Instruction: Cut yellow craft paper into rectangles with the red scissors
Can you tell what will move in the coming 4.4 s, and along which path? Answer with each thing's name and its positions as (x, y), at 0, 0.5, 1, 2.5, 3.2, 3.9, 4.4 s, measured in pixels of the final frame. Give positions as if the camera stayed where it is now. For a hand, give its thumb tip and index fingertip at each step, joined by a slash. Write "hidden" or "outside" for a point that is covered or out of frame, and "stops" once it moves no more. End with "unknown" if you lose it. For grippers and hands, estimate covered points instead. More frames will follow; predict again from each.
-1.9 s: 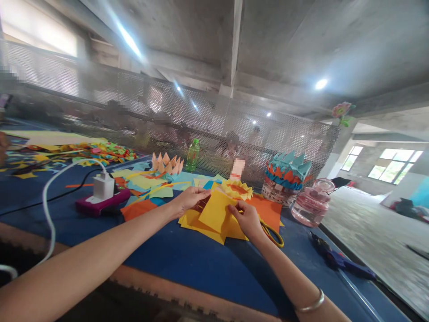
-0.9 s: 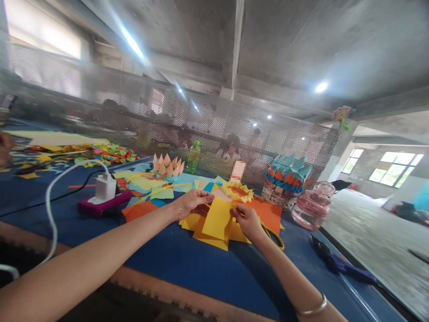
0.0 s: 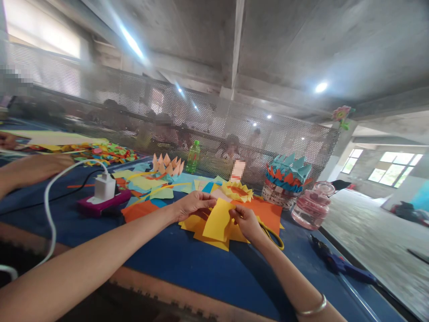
left hand: (218, 202)/(219, 205) (221, 207)/(221, 210) (221, 209)/(222, 211) (222, 209)/(217, 215) (224, 211)/(226, 211) (224, 211)/(224, 213) (224, 211)/(218, 214)

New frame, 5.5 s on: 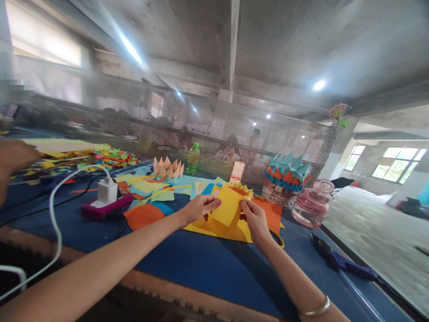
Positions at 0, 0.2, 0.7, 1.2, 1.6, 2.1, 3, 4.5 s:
yellow craft paper piece: (227, 207) (224, 208) (226, 203) (230, 204) (228, 208) (221, 198) (221, 193) (222, 201)
left hand: (223, 202)/(219, 210) (223, 212)/(219, 214) (217, 202)/(216, 204) unknown
right hand: (240, 201)/(237, 207) (238, 201)/(234, 207) (238, 204)/(241, 201) (243, 202)/(250, 193) (242, 200)/(240, 200) (239, 208)/(241, 209) (237, 206)/(239, 205) (234, 208)/(235, 207)

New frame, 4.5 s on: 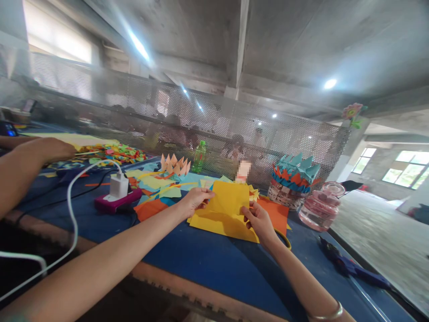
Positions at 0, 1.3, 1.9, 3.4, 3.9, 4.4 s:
yellow craft paper piece: (229, 199) (231, 204) (231, 208) stops
left hand: (219, 196)/(214, 195) (225, 201)/(220, 203) (226, 205)/(221, 207) (231, 210)/(226, 213) (229, 209)/(223, 213) (230, 209)/(222, 214)

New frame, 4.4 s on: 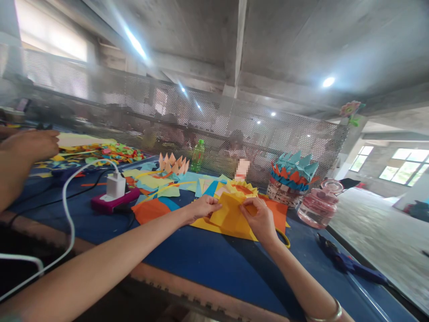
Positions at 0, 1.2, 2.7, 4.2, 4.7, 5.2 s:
yellow craft paper piece: (230, 208) (231, 208) (233, 203) stops
left hand: (229, 207)/(221, 212) (230, 206)/(220, 214) (227, 198)/(222, 206) (225, 195)/(222, 202) stops
right hand: (242, 206)/(244, 207) (243, 205)/(245, 207) (244, 202)/(243, 199) (237, 212)/(236, 212) (237, 214)/(235, 213) (233, 212)/(233, 213)

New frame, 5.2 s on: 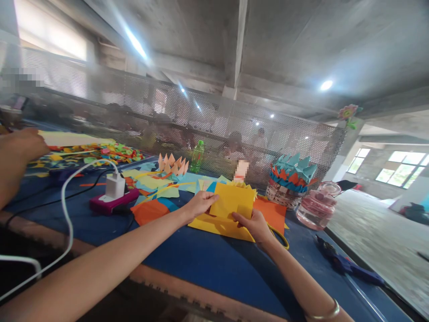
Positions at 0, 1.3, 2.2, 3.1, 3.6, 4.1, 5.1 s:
yellow craft paper piece: (233, 202) (227, 205) (227, 201) (221, 196) (220, 193) (215, 184) (221, 188)
red and yellow handled scissors: (278, 236) (278, 236) (278, 236) (268, 232) (267, 215) (254, 213) (246, 219)
left hand: (224, 197)/(220, 205) (224, 202)/(219, 206) (223, 199)/(220, 203) (217, 195)/(213, 198) (216, 191)/(212, 194) (213, 183)/(211, 187) (217, 188)/(217, 191)
right hand: (233, 213)/(233, 214) (232, 215)/(233, 217) (229, 220)/(230, 223) (271, 234)/(270, 228) (258, 210)/(259, 203) (248, 205)/(243, 213) (240, 213)/(236, 218)

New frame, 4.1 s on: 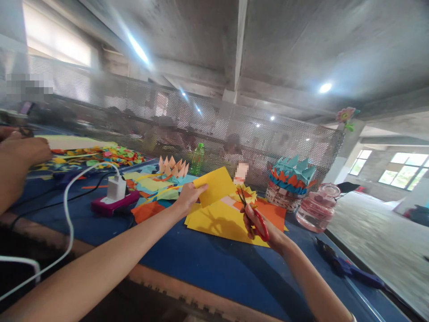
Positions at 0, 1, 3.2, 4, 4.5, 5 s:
yellow craft paper piece: (214, 186) (220, 190) (220, 190) (224, 196) stops
red and yellow handled scissors: (252, 215) (244, 220) stops
left hand: (213, 185)/(210, 189) (216, 190)/(216, 193) (217, 190)/(217, 192) (221, 194)/(222, 195) stops
right hand: (246, 207)/(241, 215) (238, 215)/(235, 219) (234, 216)/(238, 224) stops

